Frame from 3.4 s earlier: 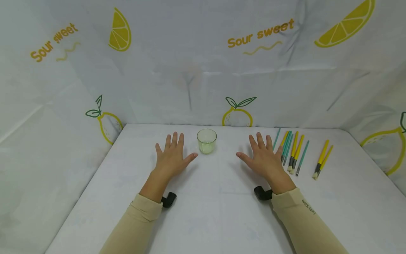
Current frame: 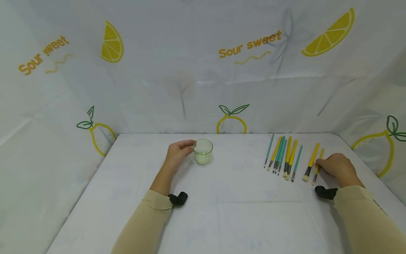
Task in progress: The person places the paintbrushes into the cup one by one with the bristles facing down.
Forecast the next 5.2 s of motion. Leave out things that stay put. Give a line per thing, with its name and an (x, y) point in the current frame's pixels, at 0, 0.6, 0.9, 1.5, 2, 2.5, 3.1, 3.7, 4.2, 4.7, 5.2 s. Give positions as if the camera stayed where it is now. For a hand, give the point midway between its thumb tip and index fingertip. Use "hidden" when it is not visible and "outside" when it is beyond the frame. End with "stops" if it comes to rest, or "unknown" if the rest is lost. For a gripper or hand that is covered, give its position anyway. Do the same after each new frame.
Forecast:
thin yellow paintbrush: (318, 165) (320, 165) (321, 161) (301, 142) (256, 125) (224, 118) (210, 129) (208, 134) (203, 136) stops
right hand: (330, 167) (329, 166) (327, 160) (307, 135) (260, 123) (227, 119) (214, 129) (212, 134) (209, 139) (211, 137) (231, 124)

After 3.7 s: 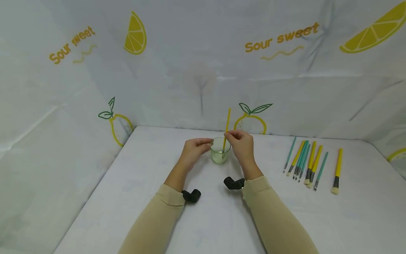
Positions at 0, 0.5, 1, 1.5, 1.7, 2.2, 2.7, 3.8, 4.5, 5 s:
wide yellow paintbrush: (338, 170) (338, 170) (338, 170) (338, 170) (338, 170) (338, 170) (338, 170) (338, 170) (338, 169) (337, 161)
right hand: (231, 133) (227, 137) (229, 136) (252, 124) (271, 125) (314, 132) (348, 139) (349, 172) (348, 171) (347, 160)

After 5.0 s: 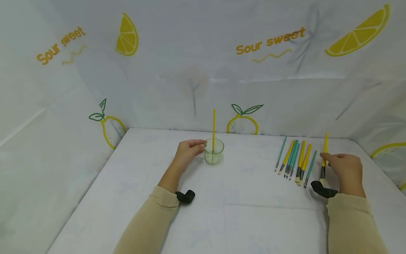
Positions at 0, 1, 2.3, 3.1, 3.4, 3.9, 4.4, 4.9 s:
wide yellow paintbrush: (324, 159) (257, 121) (219, 131) (216, 133) stops
right hand: (333, 158) (258, 124) (222, 137) (221, 137) (229, 133) (265, 127) (310, 137) (321, 156)

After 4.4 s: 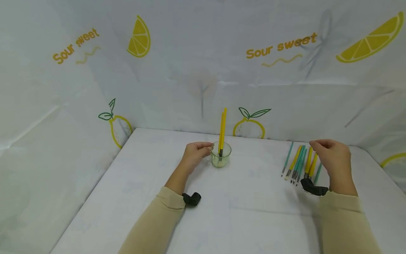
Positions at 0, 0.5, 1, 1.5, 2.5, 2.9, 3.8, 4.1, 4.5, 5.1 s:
teal paintbrush: (317, 175) (317, 175) (319, 174) (318, 174) (323, 159) (316, 149) (254, 127) (240, 126) (230, 136) (225, 139)
right hand: (319, 142) (330, 163) (330, 172) (331, 172) (329, 155) (324, 144) (259, 126) (244, 124) (234, 134) (230, 138)

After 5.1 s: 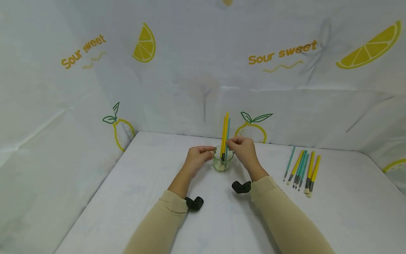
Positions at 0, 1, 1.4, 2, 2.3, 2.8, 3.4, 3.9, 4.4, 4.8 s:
thin teal paintbrush: (289, 164) (289, 164) (289, 164) (285, 164) (285, 165) (285, 164) (279, 148) (257, 129) (240, 128) (231, 140)
right hand: (232, 142) (262, 137) (291, 143) (299, 164) (298, 165) (296, 163) (285, 147) (263, 131) (244, 131) (236, 141)

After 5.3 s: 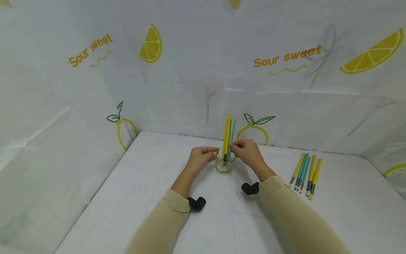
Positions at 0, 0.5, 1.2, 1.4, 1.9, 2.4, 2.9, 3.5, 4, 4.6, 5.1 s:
medium yellow paintbrush: (315, 179) (315, 179) (315, 179) (315, 179) (315, 179) (315, 179) (315, 179) (329, 176) (332, 177) (335, 174) (340, 166)
right hand: (235, 147) (234, 148) (236, 146) (247, 143) (296, 144) (327, 155) (330, 172) (325, 178) (324, 179) (328, 177) (329, 164)

